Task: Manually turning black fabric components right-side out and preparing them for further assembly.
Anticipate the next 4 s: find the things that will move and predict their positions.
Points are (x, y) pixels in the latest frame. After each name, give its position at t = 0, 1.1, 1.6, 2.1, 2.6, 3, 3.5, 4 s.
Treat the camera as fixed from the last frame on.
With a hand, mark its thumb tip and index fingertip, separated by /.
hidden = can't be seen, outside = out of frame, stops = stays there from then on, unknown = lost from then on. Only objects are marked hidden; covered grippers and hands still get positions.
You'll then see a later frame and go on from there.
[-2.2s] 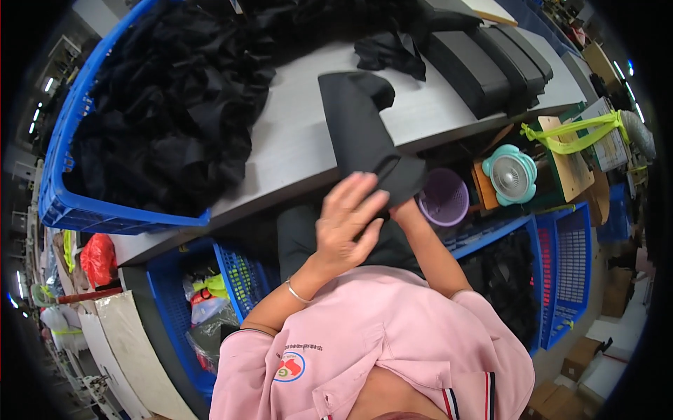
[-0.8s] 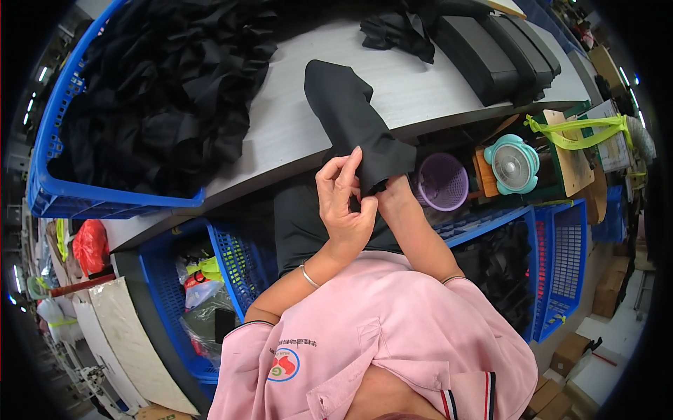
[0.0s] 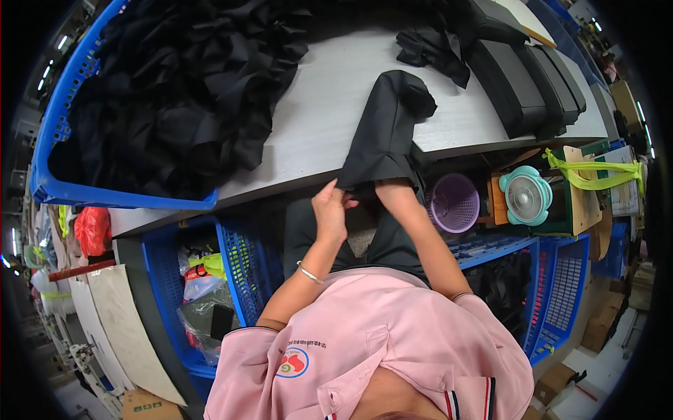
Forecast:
black fabric sleeve: (387, 131) (381, 137) (365, 199) (377, 220) (458, 258) (530, 316) hidden hidden
black fabric sleeve: (433, 52) (433, 52) (433, 52) (433, 52) (433, 52) (433, 52) (433, 52) (397, 76)
left hand: (339, 185)/(344, 173) (350, 205)/(350, 199) (338, 182)/(348, 175) (358, 222)/(357, 204) (406, 250)/(410, 221) (484, 374)/(508, 356) (527, 400)/(543, 353) (373, 130)/(360, 91)
right hand: (373, 171)/(370, 165) (363, 188)/(365, 179) (432, 212)/(429, 204) (410, 215)/(408, 201) (480, 270)/(489, 261) (544, 328)/(559, 333) (473, 133)/(477, 124) (396, 122)/(397, 115)

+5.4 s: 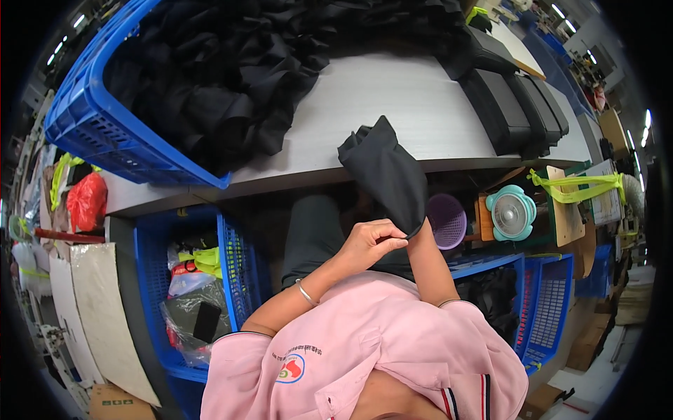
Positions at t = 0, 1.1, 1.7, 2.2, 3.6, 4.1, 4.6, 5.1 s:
black fabric sleeve: (387, 173) (335, 147) (332, 167) (376, 188) (382, 253) (395, 228) (398, 190) (373, 166)
left hand: (403, 244)/(403, 241) (305, 124)/(312, 128) (305, 92)/(311, 104) (358, 174)/(356, 176) (403, 243)/(405, 231) (401, 230)/(398, 213) (382, 206)/(383, 190) (359, 199)/(362, 183)
right hand: (389, 150)/(380, 145) (324, 140)/(319, 130) (382, 215)/(384, 206) (386, 179)/(384, 178) (434, 235)/(444, 230) (455, 196)/(449, 205) (437, 134)/(428, 137) (419, 151)/(414, 140)

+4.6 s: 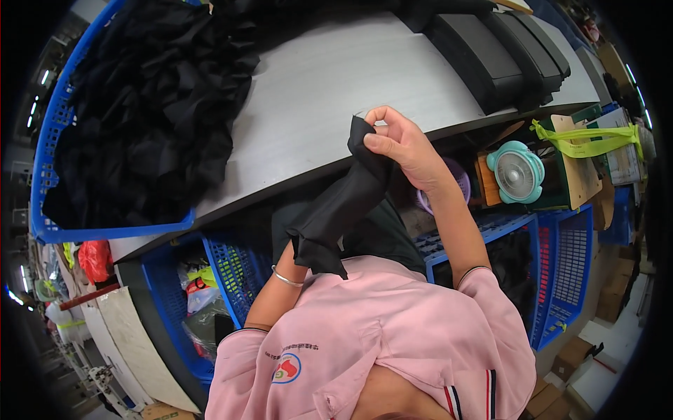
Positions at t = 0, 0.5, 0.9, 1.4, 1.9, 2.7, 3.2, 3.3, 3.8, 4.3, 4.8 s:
black fabric sleeve: (342, 202) (317, 174) (304, 173) (311, 120) (320, 111) (343, 91) (335, 93) stops
dark gray flat insert panel: hidden hidden hidden hidden hidden hidden (480, 43) (480, 41) (339, 80) (291, 180) (327, 201)
left hand: (340, 211)/(342, 190) (319, 204)/(321, 185) (298, 187)/(303, 172) (311, 180)/(309, 167) (308, 155)/(307, 137) (306, 132)/(309, 119) (303, 162)/(290, 147) (309, 173)/(303, 161) (351, 189)/(336, 124) (307, 185)/(324, 173) (267, 164)/(277, 153)
right hand: (372, 126)/(367, 128) (365, 143)/(358, 130) (366, 181)/(367, 177) (379, 91)/(379, 81) (336, 162)/(336, 150) (394, 124)/(391, 116) (483, 63)/(491, 57) (482, 60)/(488, 56) (384, 175)/(385, 168) (345, 210)/(349, 206) (374, 234)/(372, 211)

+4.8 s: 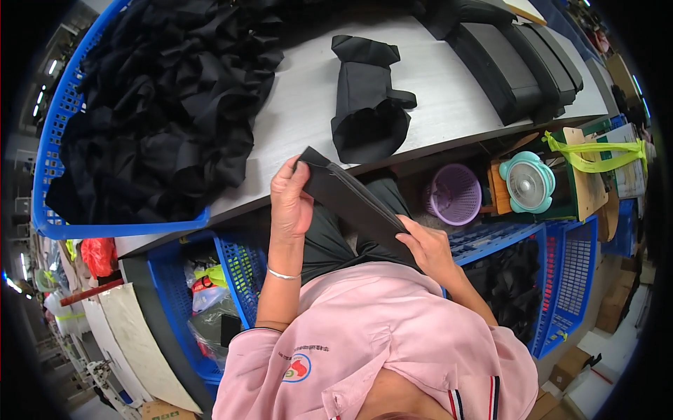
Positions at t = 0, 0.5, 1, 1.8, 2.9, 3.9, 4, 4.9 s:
black fabric sleeve: (366, 100) (366, 100) (364, 91) (377, 110) (417, 125) (417, 129) (417, 129) (396, 106)
dark gray flat insert panel: (355, 205) (386, 215) (396, 167) hidden (421, 212) (420, 204) hidden hidden
left hand: (295, 163)/(305, 153) (355, 203)/(352, 202) (339, 154)/(347, 134) (402, 202)/(435, 176) (395, 196)/(409, 165) (398, 197)/(413, 167) (398, 198)/(413, 169) (362, 177)/(369, 171)
right hand: (398, 239)/(397, 217) (452, 236)/(439, 218) (427, 225)/(429, 202) (397, 177)/(393, 170) (436, 172)/(416, 158) (437, 165)/(417, 153) (435, 164)/(414, 156) (378, 167)/(377, 151)

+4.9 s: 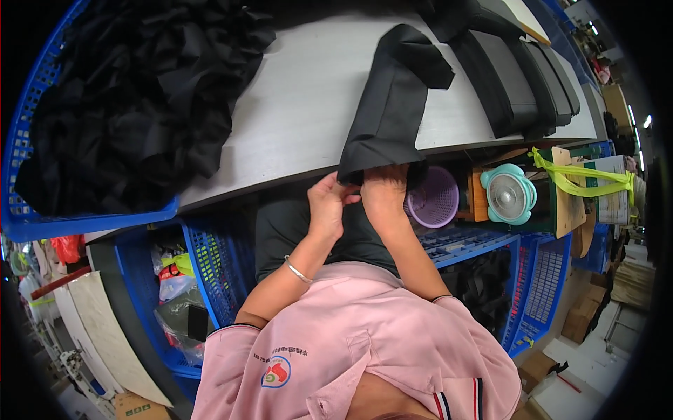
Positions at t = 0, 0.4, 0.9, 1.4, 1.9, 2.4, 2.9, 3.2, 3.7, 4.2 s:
black fabric sleeve: (391, 105) (379, 106) (349, 163) (364, 197) (343, 208) (343, 206) (335, 213) (365, 218) (369, 217) (341, 186)
dark gray flat insert panel: hidden hidden hidden (370, 148) (347, 164) (344, 166) (340, 175) (341, 165) (343, 150) (346, 136)
left hand: (345, 176)/(353, 170) (364, 187)/(370, 188) (321, 173)/(333, 167) (334, 197)/(340, 190) (314, 188)/(320, 169) (316, 199)/(323, 179) (317, 202)/(325, 190) (340, 207)/(350, 199) (347, 202)/(355, 196) (320, 171)/(325, 159)
right hand: (364, 167)/(365, 151) (355, 160)/(354, 146) (335, 223)/(339, 211) (393, 187)/(393, 181) (376, 210)/(378, 192) (411, 188)/(407, 172) (449, 159)/(451, 153) (373, 166)/(375, 142) (380, 157)/(387, 145) (444, 181)/(441, 176)

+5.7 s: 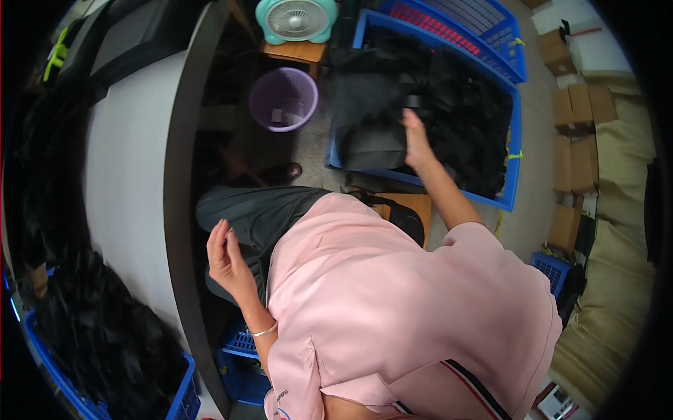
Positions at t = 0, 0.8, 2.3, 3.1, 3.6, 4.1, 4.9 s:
black fabric sleeve: hidden hidden (116, 245) (153, 225) (159, 232) (166, 258) (193, 277)
left hand: (230, 235)/(226, 223) (203, 254)/(200, 248) (152, 267)/(130, 290) (222, 232)/(218, 231) (205, 233)/(206, 233) (123, 247)/(127, 247) (152, 274)/(161, 264)
right hand: (403, 109)/(386, 111) (311, 134)/(303, 111) (161, 215)/(153, 213) (144, 228)/(142, 228) (128, 226)/(128, 221) (192, 275)/(182, 270) (166, 241)/(160, 240)

